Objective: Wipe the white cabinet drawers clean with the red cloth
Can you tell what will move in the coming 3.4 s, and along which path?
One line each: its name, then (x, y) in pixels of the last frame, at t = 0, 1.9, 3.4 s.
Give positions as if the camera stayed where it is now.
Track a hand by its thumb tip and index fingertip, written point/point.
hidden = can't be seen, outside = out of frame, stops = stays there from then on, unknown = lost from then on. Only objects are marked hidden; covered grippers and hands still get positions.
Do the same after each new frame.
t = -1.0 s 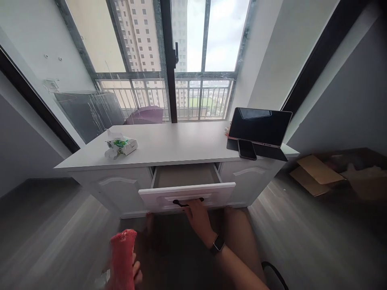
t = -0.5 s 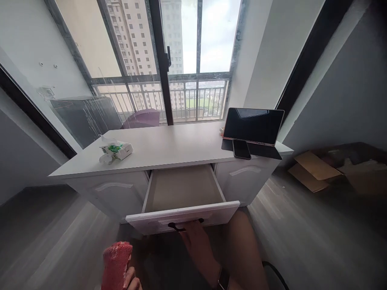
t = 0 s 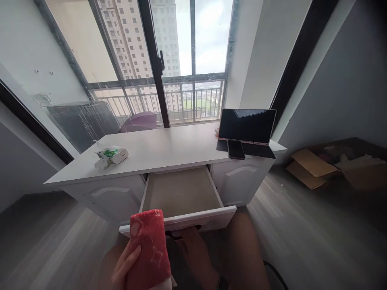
red cloth: (149, 248) (206, 198) (195, 176)
left hand: (135, 250)/(134, 237) (199, 212)/(209, 198) (194, 182)/(199, 175)
right hand: (181, 242)/(175, 235) (183, 239)/(187, 250) (182, 243)/(179, 232)

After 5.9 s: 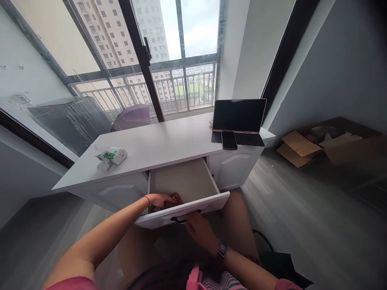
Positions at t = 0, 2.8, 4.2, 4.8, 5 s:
red cloth: (174, 200) (210, 209) (179, 206) (190, 206) (166, 212)
left hand: (165, 209)/(178, 205) (222, 215)/(219, 204) (187, 215)/(185, 208) (195, 214)/(193, 206) (175, 219)/(171, 212)
right hand: (187, 225)/(183, 219) (219, 203)/(215, 194) stops

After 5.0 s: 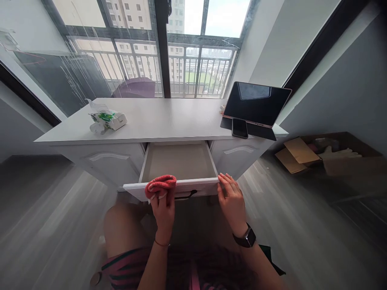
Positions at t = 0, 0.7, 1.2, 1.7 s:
red cloth: (161, 186) (152, 196) (162, 204) (166, 208)
white drawer with black handle: (179, 189) (179, 188) (178, 168) (178, 152)
left hand: (170, 194)/(167, 187) (163, 203)/(161, 202) (167, 205)/(164, 201) (167, 209)/(162, 203)
right hand: (220, 185)/(217, 176) (181, 199)/(180, 194) (180, 175)/(179, 174) (180, 156)/(179, 156)

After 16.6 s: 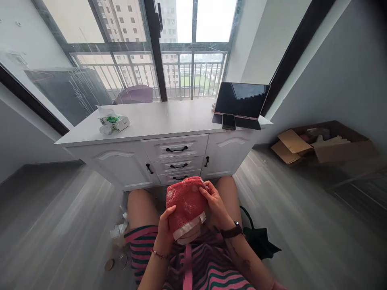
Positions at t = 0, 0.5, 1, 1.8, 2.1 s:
left hand: (177, 205)/(181, 201) (181, 204)/(176, 193) (180, 196)/(173, 189) (183, 199)/(188, 196) (184, 201)/(182, 196)
right hand: (201, 188)/(202, 190) (194, 192)/(192, 185) (184, 201)/(182, 192) (187, 202)/(185, 193) (186, 205)/(183, 193)

